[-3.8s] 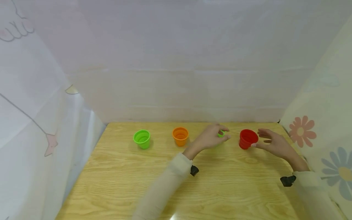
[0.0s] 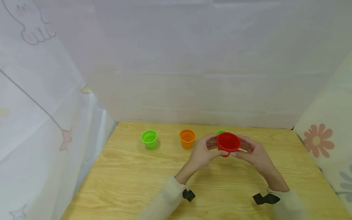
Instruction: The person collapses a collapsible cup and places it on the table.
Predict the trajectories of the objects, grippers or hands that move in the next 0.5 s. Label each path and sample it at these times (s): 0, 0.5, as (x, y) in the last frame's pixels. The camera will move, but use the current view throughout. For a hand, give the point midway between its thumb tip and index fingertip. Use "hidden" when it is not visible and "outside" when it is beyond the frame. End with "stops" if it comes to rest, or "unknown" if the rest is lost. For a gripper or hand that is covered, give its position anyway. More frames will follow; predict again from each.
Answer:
red collapsible cup: (228, 144) (209, 151)
left hand: (221, 144) (202, 152)
right hand: (229, 145) (209, 152)

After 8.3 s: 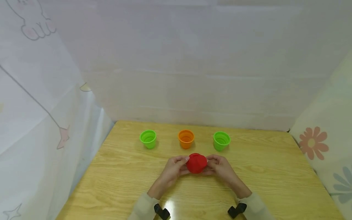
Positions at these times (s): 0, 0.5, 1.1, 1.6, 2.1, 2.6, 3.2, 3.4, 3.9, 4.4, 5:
red collapsible cup: (196, 163) (197, 171) (198, 163) (197, 168) (196, 169) (196, 170) (197, 172) (197, 172) (194, 168) stops

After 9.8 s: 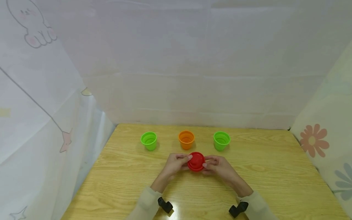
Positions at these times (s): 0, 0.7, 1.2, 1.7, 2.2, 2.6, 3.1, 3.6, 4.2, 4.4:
red collapsible cup: (196, 161) (198, 169) (197, 162) (198, 161) (198, 167) (199, 167) (199, 167) stops
left hand: (188, 157) (192, 160) (188, 157) (188, 158) (190, 162) (191, 164) stops

